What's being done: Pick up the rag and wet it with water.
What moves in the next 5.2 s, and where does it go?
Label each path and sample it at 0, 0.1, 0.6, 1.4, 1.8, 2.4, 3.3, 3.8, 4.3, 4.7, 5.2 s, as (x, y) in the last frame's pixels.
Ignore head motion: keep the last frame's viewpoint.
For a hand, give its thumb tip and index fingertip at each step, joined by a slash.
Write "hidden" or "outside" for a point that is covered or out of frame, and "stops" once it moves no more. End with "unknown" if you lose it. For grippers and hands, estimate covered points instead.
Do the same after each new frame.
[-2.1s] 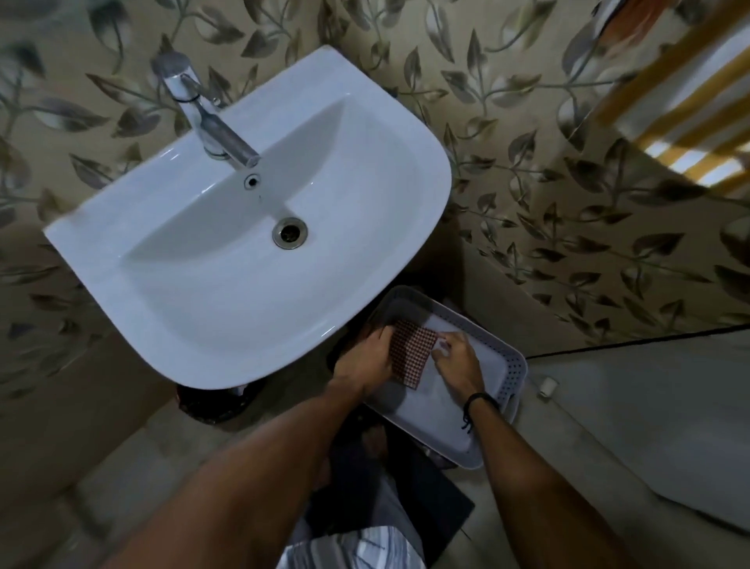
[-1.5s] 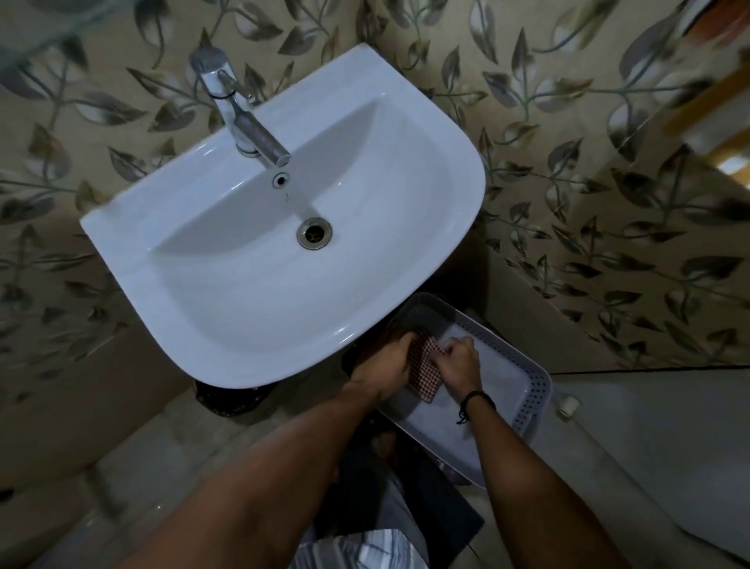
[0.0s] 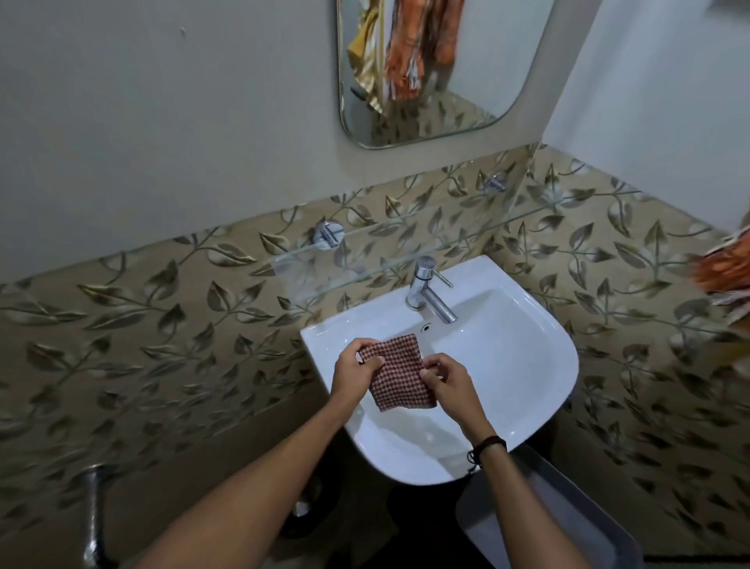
red and white checkered rag: (398, 373) (395, 364) (386, 333) (393, 316) (401, 315) (414, 308) (411, 307) (387, 318) (403, 311) (362, 328) (380, 320)
left hand: (379, 362)/(380, 350) (378, 349)/(378, 337) (368, 322)/(367, 316) (406, 330)/(392, 301) (409, 325)/(398, 298) (419, 312)/(406, 284) (417, 311)/(400, 292) (394, 321)/(383, 298) (409, 317)/(397, 293) (375, 336)/(360, 312) (391, 328)/(379, 300)
right hand: (426, 373)/(422, 369) (423, 362)/(419, 358) (408, 339)/(412, 332) (444, 306)/(446, 303) (441, 307)/(449, 316) (442, 307)/(451, 314) (442, 307)/(452, 314) (439, 307)/(442, 314) stops

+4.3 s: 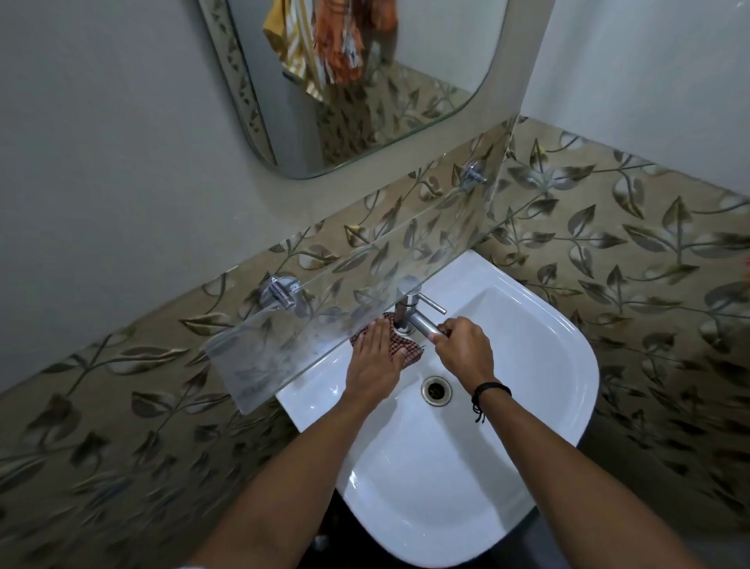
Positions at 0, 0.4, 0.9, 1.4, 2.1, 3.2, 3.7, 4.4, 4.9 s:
red and white checkered rag: (391, 341) (348, 373) (367, 358) (321, 393) (317, 400) (332, 433) (336, 452) (338, 457) (331, 443)
left hand: (400, 348)/(381, 320) (364, 384)/(342, 353) (382, 366)/(361, 334) (337, 402)/(310, 371) (330, 405)/(302, 379) (346, 443)/(325, 407) (349, 462)/(324, 425) (349, 463)/(327, 424) (338, 450)/(320, 415)

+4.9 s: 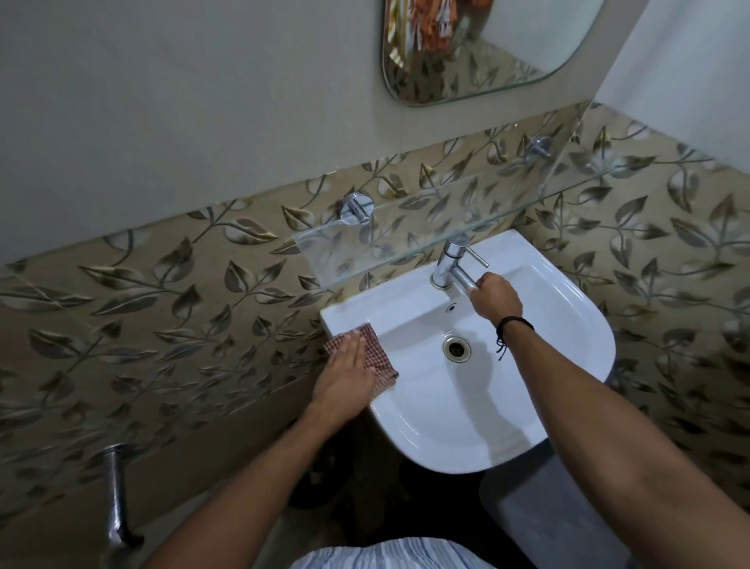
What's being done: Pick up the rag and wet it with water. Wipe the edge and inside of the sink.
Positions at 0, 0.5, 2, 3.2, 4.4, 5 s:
red and white checkered rag: (364, 358) (381, 391) (418, 441) (529, 424) (554, 410) (583, 381)
left hand: (371, 364)/(358, 335) (386, 405)/(369, 375) (398, 347)/(389, 313) (473, 316)/(465, 279) (493, 293)/(490, 287) (501, 292)/(493, 295)
right hand: (478, 291)/(481, 295) (478, 293)/(481, 295) (418, 469)/(418, 435) (529, 432)/(566, 438) (559, 416)/(582, 419) (590, 384)/(595, 386)

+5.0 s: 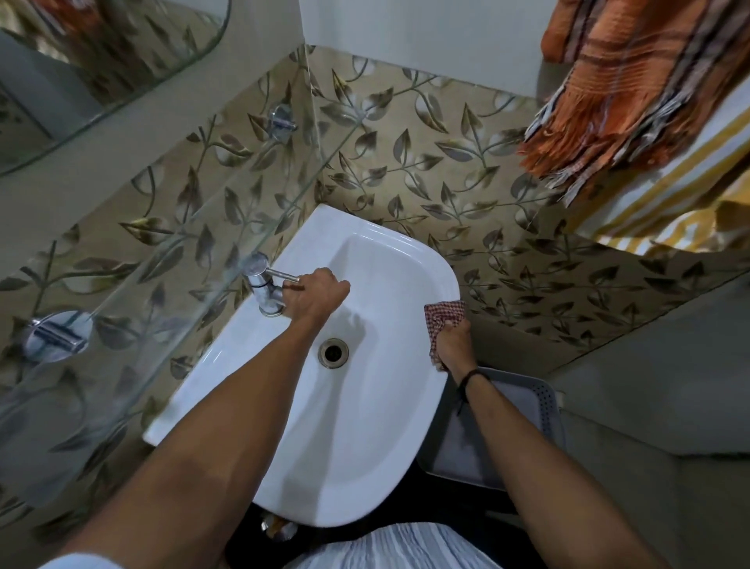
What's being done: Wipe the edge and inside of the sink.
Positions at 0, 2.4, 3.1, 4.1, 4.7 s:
red and white checkered rag: (444, 324) (389, 238) (368, 231) (328, 217) (329, 219)
left hand: (334, 288)/(330, 292) (334, 286)/(331, 292) (341, 299)/(330, 299) (336, 307)/(329, 300) (335, 305)/(329, 301)
right hand: (450, 325)/(456, 321) (395, 235)/(400, 234) (372, 227)/(375, 228) (340, 226)/(340, 231) (324, 233)/(325, 228)

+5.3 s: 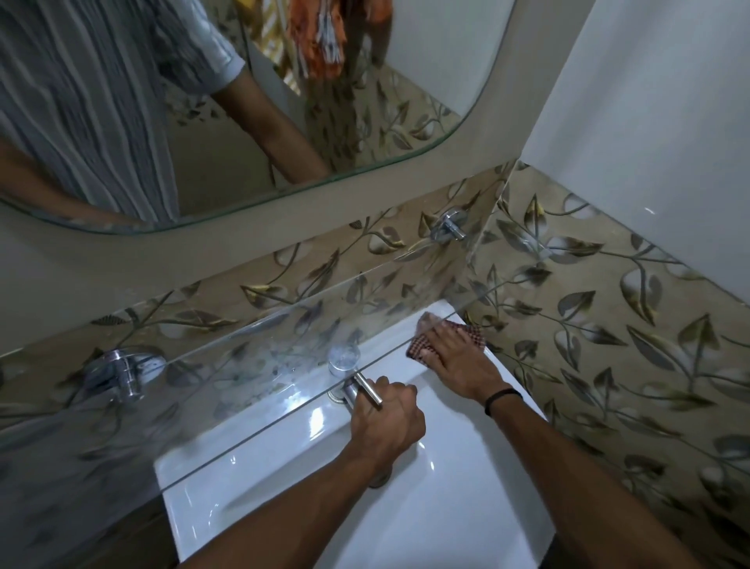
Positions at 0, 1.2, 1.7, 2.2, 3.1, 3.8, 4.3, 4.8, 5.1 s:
red and white checkered rag: (441, 339) (435, 339) (439, 336) (411, 359) (410, 358) (399, 367) (381, 394) (363, 420) (349, 432)
left hand: (403, 433)/(399, 429) (428, 409)/(411, 410) (329, 481)/(334, 450) (303, 471)/(302, 438) (302, 474)/(303, 439) (301, 472)/(303, 440) stops
right hand: (427, 350)/(426, 323) (417, 345)/(425, 320) (426, 344)/(429, 320) (382, 370)/(388, 348) (381, 371)/(378, 361) (358, 374)/(359, 364) (348, 369)/(346, 372) (353, 399)/(365, 388) (352, 419)/(367, 405)

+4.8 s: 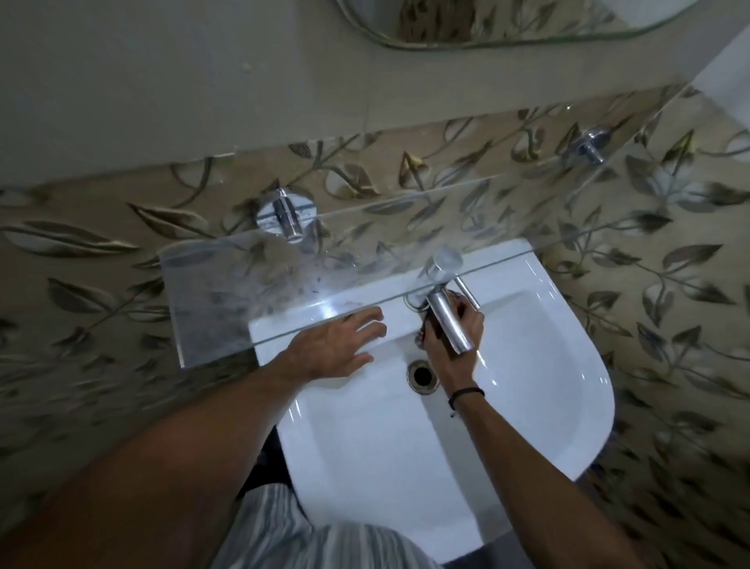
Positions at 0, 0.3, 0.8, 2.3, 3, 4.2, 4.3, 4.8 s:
red and white checkered rag: (435, 330) (425, 335) (516, 332) (432, 307) (415, 282) (427, 272) (428, 271) (471, 273)
right hand: (429, 309)/(441, 302) (429, 325)/(448, 314) (530, 324)/(534, 308) (435, 323)/(441, 297) (410, 294)/(397, 272) (438, 251)/(440, 250) (438, 246)/(438, 257) (462, 268)/(453, 270)

